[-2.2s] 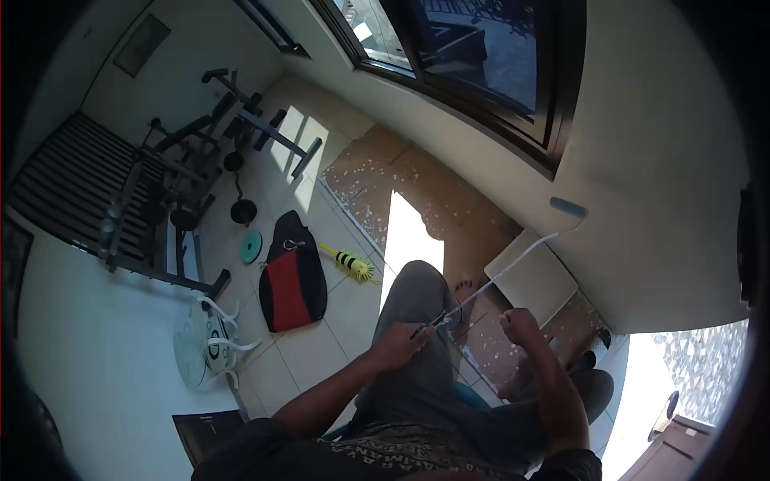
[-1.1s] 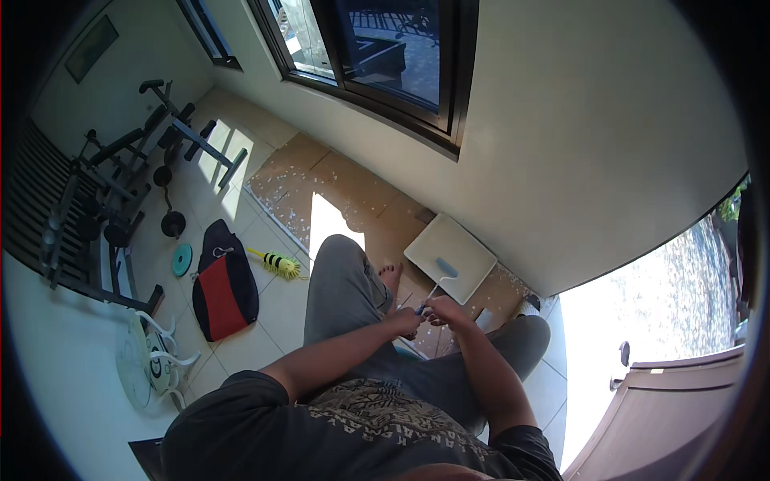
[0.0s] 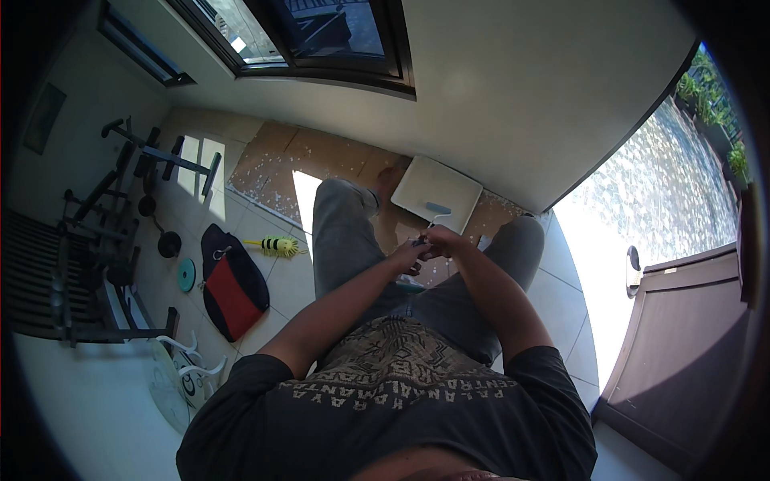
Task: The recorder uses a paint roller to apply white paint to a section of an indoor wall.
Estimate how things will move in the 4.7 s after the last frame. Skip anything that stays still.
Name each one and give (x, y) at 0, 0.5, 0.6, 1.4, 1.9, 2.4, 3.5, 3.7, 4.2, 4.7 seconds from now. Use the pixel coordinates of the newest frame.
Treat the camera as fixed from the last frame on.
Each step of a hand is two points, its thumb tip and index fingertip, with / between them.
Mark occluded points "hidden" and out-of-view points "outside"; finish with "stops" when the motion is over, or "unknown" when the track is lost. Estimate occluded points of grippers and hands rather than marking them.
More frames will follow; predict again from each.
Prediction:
left hand: (430, 242)/(427, 248) (430, 243)/(429, 251) (428, 245)/(427, 255) (429, 249)/(416, 234) (423, 252)/(415, 243) (425, 252)/(420, 245) (423, 243)/(411, 231) (423, 246)/(404, 229) (406, 243)/(388, 219) (341, 233)/(332, 215)

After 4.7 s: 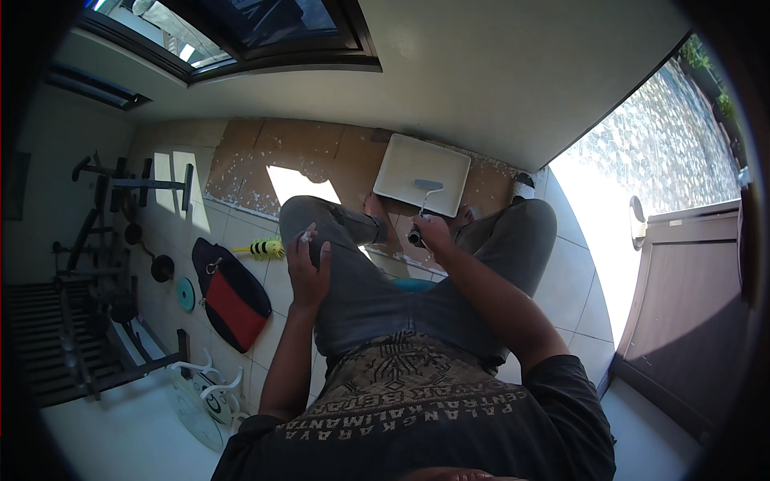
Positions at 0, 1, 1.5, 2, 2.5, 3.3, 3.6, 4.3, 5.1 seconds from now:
small long-handled paint roller: (423, 207) (421, 203) (424, 200) (421, 214) (423, 200) (428, 192) (428, 188) (366, 148) (352, 143)
left hand: (325, 244)/(311, 226) (327, 240)/(319, 226) (328, 240)/(322, 227) stops
right hand: (412, 217)/(414, 226) (412, 219)/(414, 228) (419, 211)/(419, 220) (421, 232)/(421, 237) (418, 212)/(419, 221) (421, 211)/(422, 219) (420, 214)/(422, 219) (350, 170)/(356, 173) (335, 173)/(357, 160)

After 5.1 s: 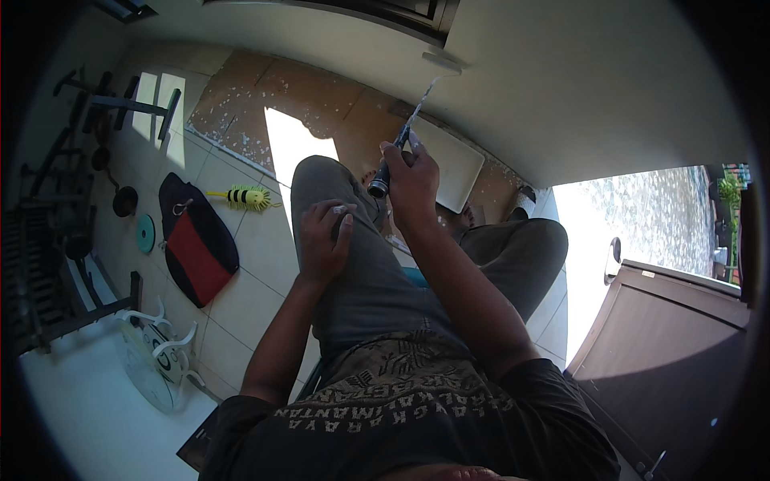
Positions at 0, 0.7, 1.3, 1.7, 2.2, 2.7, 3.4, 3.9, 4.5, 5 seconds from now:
small long-handled paint roller: (413, 118) (410, 116) (406, 107) (410, 112) (422, 121) (420, 116) (419, 119) (406, 111) (405, 108) (390, 92)
left hand: (348, 217)/(351, 208) (345, 216)/(350, 208) (345, 216)/(349, 210) (345, 217)/(351, 210) (344, 217)/(349, 211) (331, 228)/(336, 221) (339, 219)/(345, 214) stops
right hand: (388, 146)/(407, 137) (384, 133)/(398, 130) (385, 107)/(383, 119) (385, 114)/(387, 122) (406, 121)/(409, 128) (406, 113)/(408, 118) (390, 156)/(396, 155) (387, 115)/(387, 122) (386, 102)/(389, 110) (363, 106)/(369, 109)

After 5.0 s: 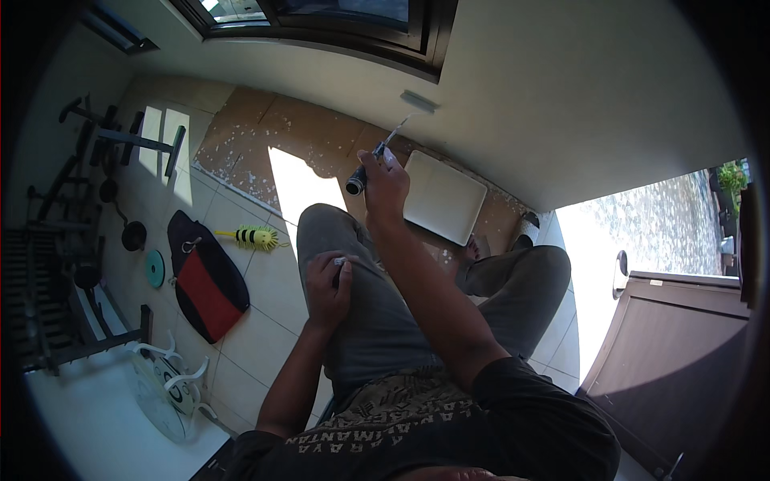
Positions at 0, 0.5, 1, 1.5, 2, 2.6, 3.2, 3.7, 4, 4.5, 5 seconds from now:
small long-handled paint roller: (390, 137) (389, 152) (424, 170) (454, 197) (452, 189) (444, 179) (440, 177) (437, 172) (428, 169) (467, 183) (481, 208)
left hand: (347, 265)/(351, 260) (323, 228)/(336, 223) (402, 201)/(406, 203) (429, 218)/(433, 218) (432, 217)/(433, 214) (416, 185)/(419, 199) (407, 179)/(413, 199) (399, 177)/(408, 196) (397, 175)/(407, 193) (408, 175)/(417, 191) (416, 184)/(425, 198)
right hand: (365, 153)/(370, 154) (358, 175)/(381, 169) (405, 183)/(415, 183) (435, 205)/(433, 210) (435, 202)/(435, 205) (425, 194)/(424, 200) (420, 192)/(420, 201) (416, 177)/(416, 187) (410, 175)/(409, 185) (460, 197)/(457, 197) (476, 219)/(476, 217)

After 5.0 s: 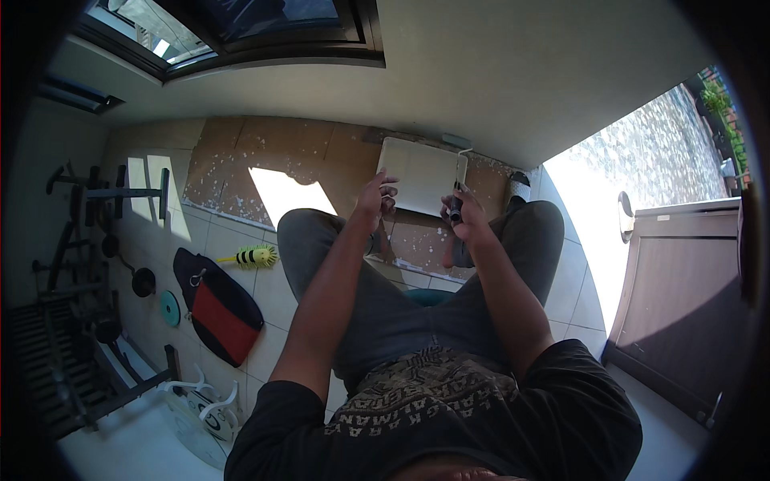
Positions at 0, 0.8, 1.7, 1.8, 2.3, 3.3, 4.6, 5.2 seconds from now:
small long-handled paint roller: (457, 177) (454, 169) (445, 165) (440, 166) (435, 163) (470, 167) (392, 182) (375, 158)
left hand: (383, 169)/(397, 181) (386, 172)/(397, 185) (385, 179)/(393, 190) (385, 180)/(393, 190) (377, 180)/(386, 191) (385, 180)/(392, 191) (389, 200)/(388, 207) (371, 173)/(368, 178)
right hand: (454, 190)/(454, 188) (444, 182)/(445, 180) (431, 184)/(434, 179) (428, 181)/(431, 177) (423, 176)/(426, 171) (466, 175)/(466, 172) (390, 226)/(390, 215) (413, 219)/(408, 222)

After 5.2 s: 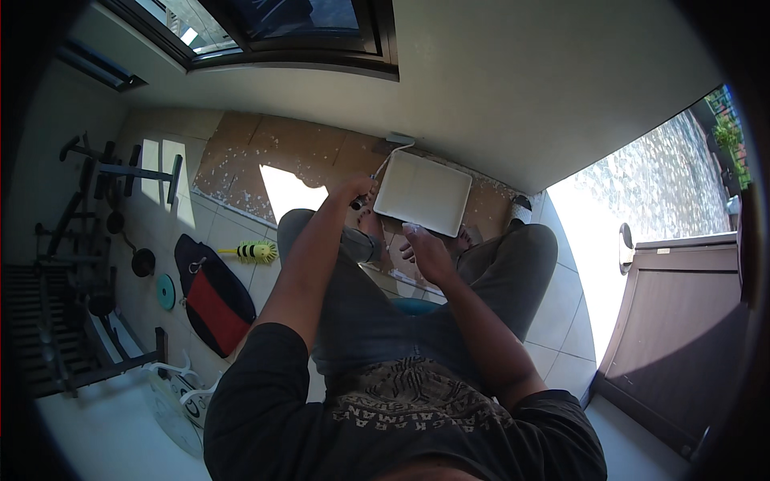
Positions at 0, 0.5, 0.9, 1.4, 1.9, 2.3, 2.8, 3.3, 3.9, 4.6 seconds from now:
small long-handled paint roller: (380, 168) (369, 160) (368, 154) (341, 146) (321, 132) (330, 150) (368, 160) (349, 138) (337, 138) (351, 138)
left hand: (375, 182)/(372, 186) (368, 169)/(363, 173) (361, 166)/(357, 170) (325, 166)/(321, 172) (297, 159)/(304, 159) (314, 173)/(314, 178) (359, 177)/(358, 181) (332, 157)/(342, 157) (321, 152)/(332, 154) (329, 160)/(340, 160)

